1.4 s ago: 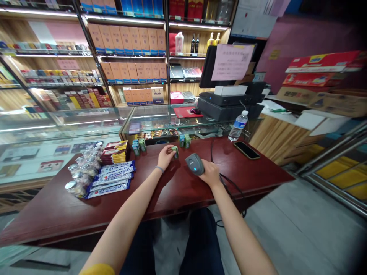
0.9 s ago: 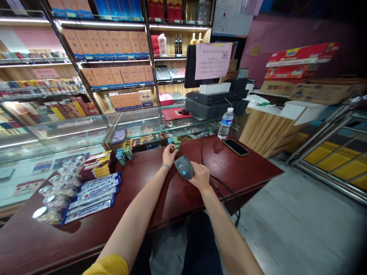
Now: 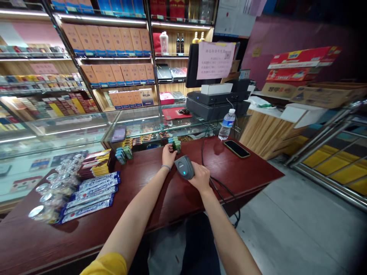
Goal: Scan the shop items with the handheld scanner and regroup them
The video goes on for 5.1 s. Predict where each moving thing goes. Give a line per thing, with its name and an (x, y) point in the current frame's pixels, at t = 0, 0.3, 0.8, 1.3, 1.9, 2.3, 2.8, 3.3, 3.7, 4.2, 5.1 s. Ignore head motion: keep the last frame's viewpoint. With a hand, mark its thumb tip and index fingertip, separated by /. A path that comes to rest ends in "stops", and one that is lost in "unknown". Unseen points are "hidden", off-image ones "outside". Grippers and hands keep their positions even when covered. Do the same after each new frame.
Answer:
gray handheld barcode scanner: (185, 167) (184, 168) (173, 172) (158, 175) (159, 175) (159, 175) (156, 180) (158, 179) (176, 169) (182, 168) (183, 166)
small blue-green gum pack: (121, 157) (121, 157) (121, 157) (120, 155) (119, 156) (131, 158) (131, 161) (132, 161) (143, 161) (165, 149) (171, 146)
left hand: (176, 151)/(172, 145) (161, 156)/(157, 151) (121, 163)/(117, 155) (127, 165)/(121, 151) (122, 162)/(121, 157) (126, 159)/(123, 154) (127, 162)/(124, 157) (128, 162)/(125, 157) (141, 161)/(139, 157) (168, 151)/(164, 147) (172, 152)/(169, 148)
right hand: (187, 170)/(189, 164) (187, 171)/(189, 164) (176, 176)/(175, 167) (162, 177)/(161, 169) (164, 178)/(162, 170) (163, 178)/(162, 169) (161, 183)/(158, 174) (163, 180)/(161, 171) (179, 173)/(178, 164) (184, 171)/(185, 163) (185, 169)/(186, 161)

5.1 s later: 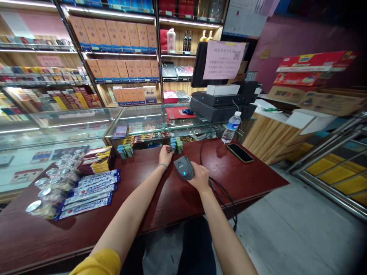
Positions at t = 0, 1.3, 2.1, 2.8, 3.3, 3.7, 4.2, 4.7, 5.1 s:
gray handheld barcode scanner: (185, 168) (183, 168) (148, 173) (160, 167) (161, 167) (158, 170) (154, 177) (157, 175) (177, 159)
small blue-green gum pack: (122, 152) (122, 152) (122, 152) (121, 151) (120, 151) (130, 158) (129, 159) (131, 160) (147, 159)
left hand: (173, 152)/(170, 148) (150, 156)/(147, 152) (117, 159)/(114, 150) (125, 157)/(123, 150) (122, 157)/(121, 153) (123, 159)/(122, 155) (123, 159)/(123, 154) (123, 159)/(125, 154) (144, 158)/(143, 152)
right hand: (186, 171)/(188, 163) (184, 172)/(186, 164) (153, 176)/(151, 167) (162, 171)/(163, 162) (163, 172)/(163, 163) (162, 175)/(160, 165) (158, 181)/(156, 171) (161, 177)/(159, 168) (176, 164)/(179, 158)

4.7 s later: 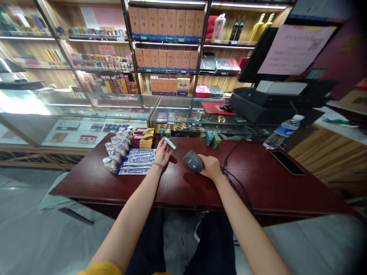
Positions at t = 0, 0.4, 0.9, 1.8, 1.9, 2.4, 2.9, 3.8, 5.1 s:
gray handheld barcode scanner: (194, 162) (217, 152) (240, 160) (237, 162) (237, 162) (214, 159) (201, 160) (202, 160) (197, 164)
small blue-green gum pack: (170, 144) (185, 146) (206, 142) (210, 140) stops
small green gum pack: hidden (168, 135) (168, 135) (168, 135) (168, 135) (168, 135) (167, 134) (169, 137) (174, 141)
left hand: (166, 140)/(166, 137) (184, 144)/(182, 139) (208, 142)/(206, 138) (206, 144)/(203, 138) (201, 143)/(198, 138) (165, 137)/(163, 132) (166, 141)/(167, 130) (168, 136)/(165, 132) (170, 140)/(168, 137)
right hand: (198, 165)/(197, 156) (215, 155)/(219, 151) (239, 164)/(243, 158) (238, 166)/(242, 159) (238, 165)/(241, 159) (216, 162)/(217, 156) (203, 163)/(203, 156) (203, 163)/(205, 155) (201, 167)/(201, 158)

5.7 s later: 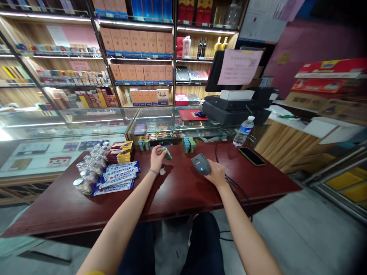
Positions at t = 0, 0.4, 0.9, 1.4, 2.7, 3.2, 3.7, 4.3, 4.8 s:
gray handheld barcode scanner: (201, 164) (212, 163) (215, 166) (214, 166) (179, 163) (178, 165) (178, 165) (179, 167) (171, 178)
small green gum pack: (166, 152) (187, 150) (194, 149) stops
small green gum pack: (147, 144) (147, 144) (147, 144) (147, 144) (147, 144) (147, 145) (147, 143) (153, 154) (151, 157)
left hand: (166, 151)/(161, 147) (190, 152)/(185, 148) (196, 152)/(192, 148) (193, 153)/(191, 147) (150, 156)/(146, 151) (146, 147)/(146, 140) (146, 146)/(147, 142) (149, 151)/(150, 148) (149, 152)/(152, 152)
right hand: (204, 168)/(205, 161) (215, 168)/(216, 160) (218, 170)/(219, 163) (217, 170)/(219, 163) (182, 167)/(182, 159) (181, 168)/(181, 161) (181, 167)/(181, 161) (181, 170)/(181, 162) (176, 180)/(173, 171)

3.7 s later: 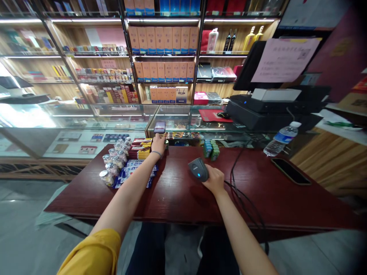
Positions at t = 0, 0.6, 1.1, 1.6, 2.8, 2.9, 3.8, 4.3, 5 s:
gray handheld barcode scanner: (199, 170) (199, 172) (190, 183) (190, 184) (237, 178) (236, 179) (237, 180) (236, 179) (194, 168)
small green gum pack: (165, 142) (172, 155) (170, 157) (169, 157) (213, 158) (214, 158) stops
left hand: (165, 145)/(166, 141) (170, 152)/(170, 149) (168, 152)/(171, 152) (167, 152)/(171, 152) (214, 162)/(213, 156) (215, 161)/(213, 156) (216, 160)/(214, 154) (207, 163)/(204, 157) (167, 155)/(164, 151)
right hand: (202, 173)/(203, 166) (201, 176)/(203, 168) (195, 186)/(193, 176) (195, 187)/(193, 177) (240, 184)/(242, 175) (240, 184)/(242, 175) (240, 183)/(243, 176) (239, 184)/(241, 176) (198, 172)/(198, 164)

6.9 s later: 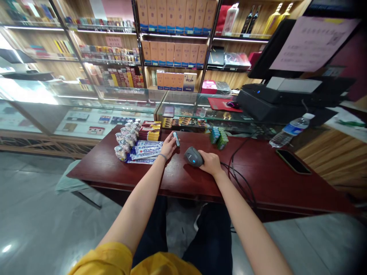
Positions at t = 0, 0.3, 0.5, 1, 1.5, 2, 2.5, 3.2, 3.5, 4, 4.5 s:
gray handheld barcode scanner: (194, 157) (194, 158) (195, 157) (215, 160) (224, 159) (225, 157) (223, 157) (197, 161) (193, 165) stops
small blue-green gum pack: (176, 138) (177, 139) (177, 139) (192, 143) (213, 141) (214, 140) stops
long blue-white snack sachet: (142, 161) (142, 161) (142, 161) (142, 161) (142, 161) (142, 161) (142, 161) (142, 161) (148, 163) (165, 147) (182, 143)
left hand: (176, 138)/(174, 132) (177, 137)/(174, 132) (177, 138)/(175, 133) (196, 145)/(192, 141) (214, 146)/(212, 140) (214, 145)/(212, 141) (202, 147)/(205, 141) (153, 154)/(157, 148) (143, 159)/(147, 153) (157, 152)/(159, 149) (177, 146)/(180, 144)
right hand: (198, 162)/(197, 152) (197, 162)/(198, 154) (199, 161)/(199, 152) (218, 164)/(219, 155) (226, 162)/(229, 156) (227, 161)/(230, 155) (225, 162)/(227, 155) (201, 166)/(201, 157) (197, 169)/(198, 160) (197, 170)/(199, 160) (199, 168)/(202, 159)

